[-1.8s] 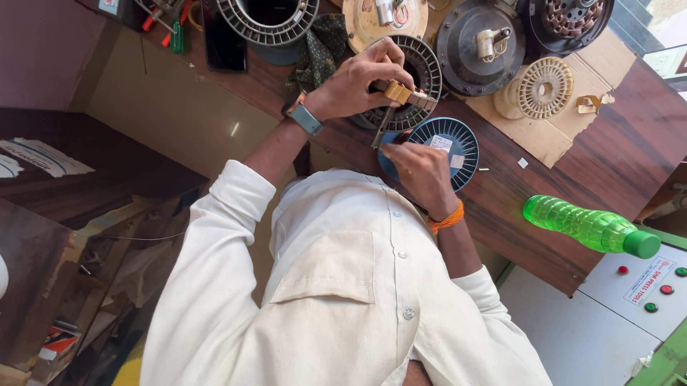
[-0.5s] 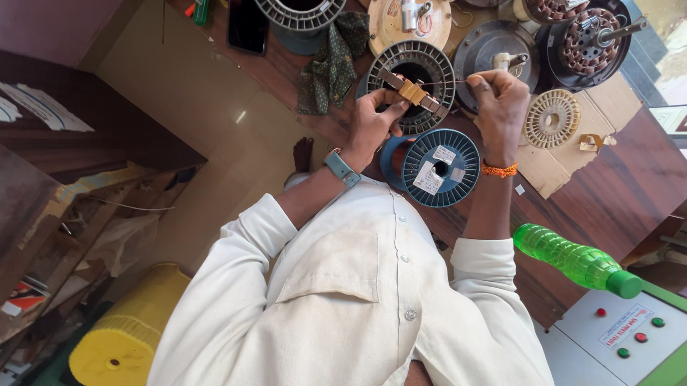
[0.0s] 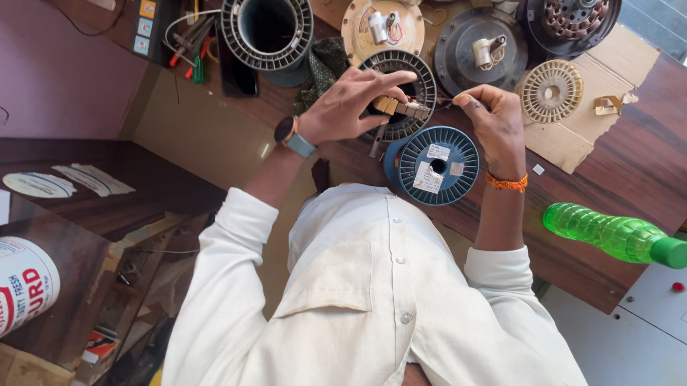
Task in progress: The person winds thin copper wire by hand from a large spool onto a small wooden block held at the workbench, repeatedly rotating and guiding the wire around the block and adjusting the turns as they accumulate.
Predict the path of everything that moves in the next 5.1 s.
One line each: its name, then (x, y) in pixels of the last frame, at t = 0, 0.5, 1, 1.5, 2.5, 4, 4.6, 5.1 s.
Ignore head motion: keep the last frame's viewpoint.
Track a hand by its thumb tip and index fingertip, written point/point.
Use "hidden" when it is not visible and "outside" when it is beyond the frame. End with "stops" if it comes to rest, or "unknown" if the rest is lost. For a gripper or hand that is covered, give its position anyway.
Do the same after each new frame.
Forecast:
thin copper wire: (442, 101) (397, 119) (397, 128) (404, 113) (386, 134) (414, 114) (386, 138) (392, 111)
left hand: (387, 120)/(407, 74) (390, 114)/(394, 69) (394, 115)/(399, 78) (397, 122)/(412, 101) (382, 141)/(380, 136) (386, 111)/(397, 95) (382, 122)/(392, 112) (387, 124)/(387, 121)
right hand: (462, 97)/(457, 100) (399, 125)/(395, 124) (401, 137)/(400, 138) (408, 122)/(402, 118) (394, 135)/(386, 135) (422, 121)/(417, 117) (401, 152)/(388, 141) (401, 87)/(399, 90)

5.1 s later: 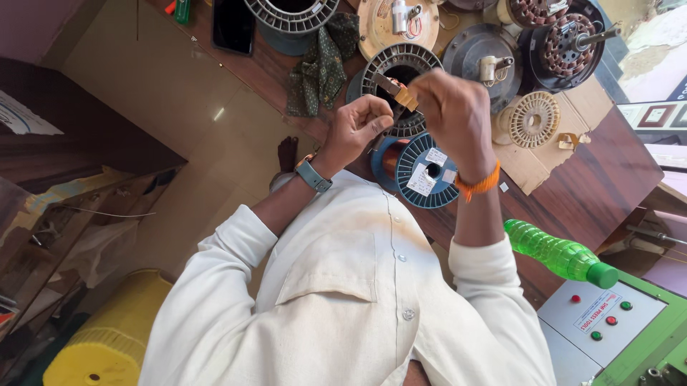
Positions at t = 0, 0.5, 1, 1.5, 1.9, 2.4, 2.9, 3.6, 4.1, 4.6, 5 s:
thin copper wire: (401, 108) (422, 85) (439, 95) (443, 102) (455, 113) (404, 126) (386, 145) (399, 108) (432, 83) (448, 115) (455, 121)
left hand: (390, 120)/(389, 116) (394, 105)/(394, 107) (396, 104)/(381, 97) (396, 110)/(409, 68) (386, 109)/(411, 95) (392, 109)/(408, 95) (401, 107)/(417, 91) (384, 117)/(388, 119) (406, 100)/(400, 100) (390, 97)/(380, 86) (394, 105)/(434, 63)
right hand: (420, 87)/(417, 90) (431, 81)/(429, 80) (455, 97)/(454, 96) (458, 103)/(455, 103) (482, 120)/(475, 123) (406, 140)/(404, 138) (388, 168)/(382, 165) (427, 81)/(420, 85) (448, 75)/(447, 75) (471, 124)/(467, 124) (482, 129)/(474, 132)

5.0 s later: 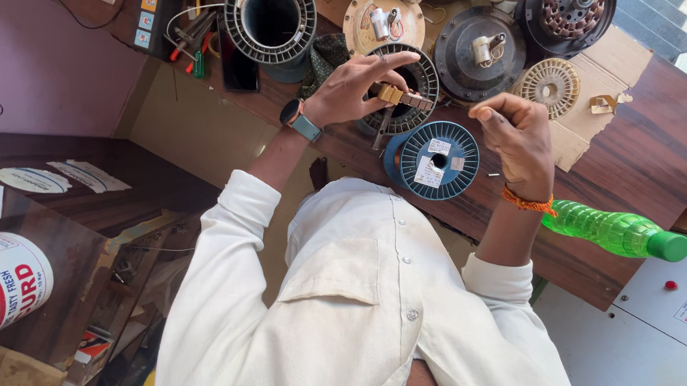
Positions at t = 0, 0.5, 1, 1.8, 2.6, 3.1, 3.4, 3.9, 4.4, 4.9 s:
metal stator core with wooden block: (391, 94) (393, 94) (401, 95) (391, 90) (399, 94) (393, 99) (392, 99) (399, 98) (398, 95) (404, 90)
thin copper wire: (451, 106) (406, 119) (386, 143) (384, 119) (440, 84) (453, 108) (428, 107) (383, 138) (381, 151) (406, 79)
left hand: (391, 105)/(414, 56) (398, 108)/(407, 43) (405, 111)/(419, 77) (382, 130)/(383, 126) (397, 105)/(396, 106) (394, 113)/(412, 78) (393, 107)/(401, 93) (403, 110)/(407, 93) (385, 150)/(383, 143) (389, 102)/(391, 103)
right hand: (480, 108)/(474, 113) (411, 125)/(409, 124) (391, 166)/(385, 163) (392, 105)/(389, 110) (465, 79)/(464, 81) (478, 114)/(475, 115) (440, 112)/(438, 112) (387, 160)/(383, 155) (387, 161)/(383, 155) (409, 68)/(411, 70)

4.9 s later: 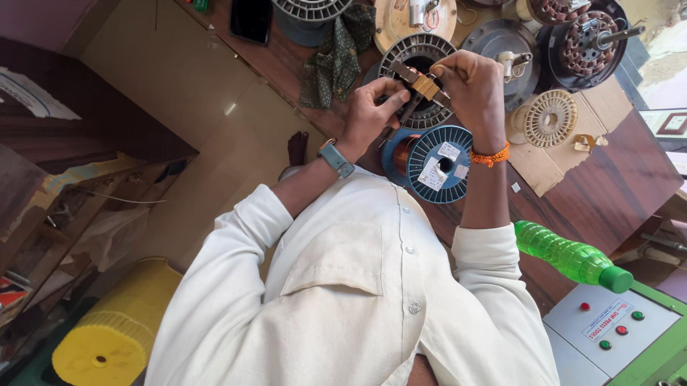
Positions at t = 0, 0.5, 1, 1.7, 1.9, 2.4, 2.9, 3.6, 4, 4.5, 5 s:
thin copper wire: (429, 75) (445, 79) (469, 106) (397, 126) (393, 132) (409, 98) (447, 79) (468, 115) (415, 121) (391, 144) (431, 74)
left hand: (406, 94)/(406, 96) (412, 99)/(406, 100) (416, 106)/(446, 66) (421, 103)/(433, 84) (406, 103)/(422, 84) (398, 103)/(402, 104) (411, 98)/(412, 100) (418, 108)/(440, 82) (417, 104)/(435, 88) (392, 146)/(399, 137) (400, 99)/(403, 100)
right hand: (437, 64)/(438, 67) (468, 73)/(467, 74) (491, 112)/(486, 113) (393, 145)/(390, 141) (394, 150)/(388, 144) (433, 67)/(426, 74) (465, 72)/(464, 73) (495, 121)/(491, 125) (411, 140)/(410, 137) (393, 159)/(390, 150) (446, 62)/(442, 66)

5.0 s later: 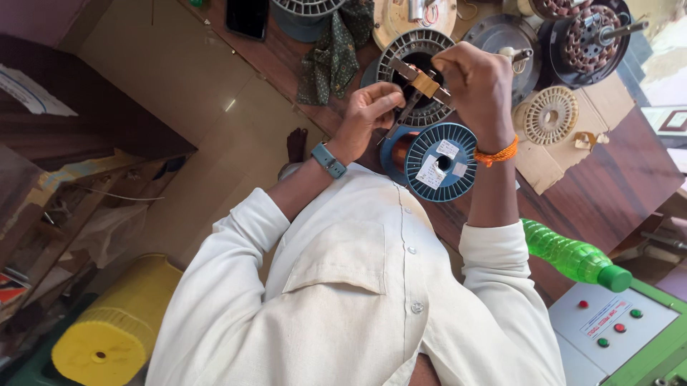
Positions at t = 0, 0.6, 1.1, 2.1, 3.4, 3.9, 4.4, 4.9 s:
thin copper wire: (429, 70) (466, 103) (441, 112) (418, 93) (441, 104) (388, 137) (430, 67) (456, 83)
left hand: (398, 96)/(401, 97) (412, 91)/(407, 84) (427, 102)/(432, 93) (403, 107)/(384, 58) (415, 103)/(444, 39) (398, 118)/(411, 111) (400, 95)/(399, 84) (398, 90)/(391, 70)
right hand: (445, 57)/(441, 62) (489, 106)/(484, 108) (447, 118)/(444, 116) (444, 69)/(436, 80) (447, 109)/(444, 107) (398, 155)/(391, 147) (443, 52)/(438, 55) (470, 83)/(467, 80)

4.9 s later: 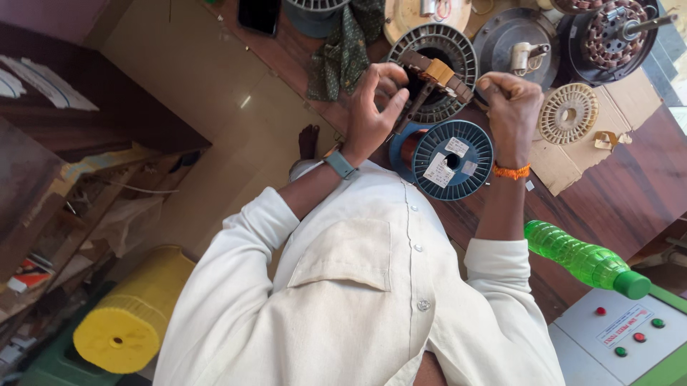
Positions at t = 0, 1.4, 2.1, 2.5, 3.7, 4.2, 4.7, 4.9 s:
metal stator core with wooden block: (439, 72) (438, 81) (440, 75) (435, 85) stops
thin copper wire: (470, 79) (426, 118) (465, 67) (468, 85) (422, 128) (444, 73) (442, 70) (449, 71)
left hand: (410, 86)/(404, 65) (422, 129)/(429, 102) (429, 80)/(412, 52) (425, 97)/(452, 62) (422, 132)/(427, 113) (425, 97)/(407, 59) (419, 93)/(399, 62) (423, 93)/(404, 64)
right hand: (485, 79)/(482, 76) (432, 128)/(430, 124) (480, 62)/(481, 61) (484, 85)/(482, 81) (420, 137)/(429, 136) (445, 73)/(453, 72) (447, 56)/(453, 58) (462, 62)/(464, 65)

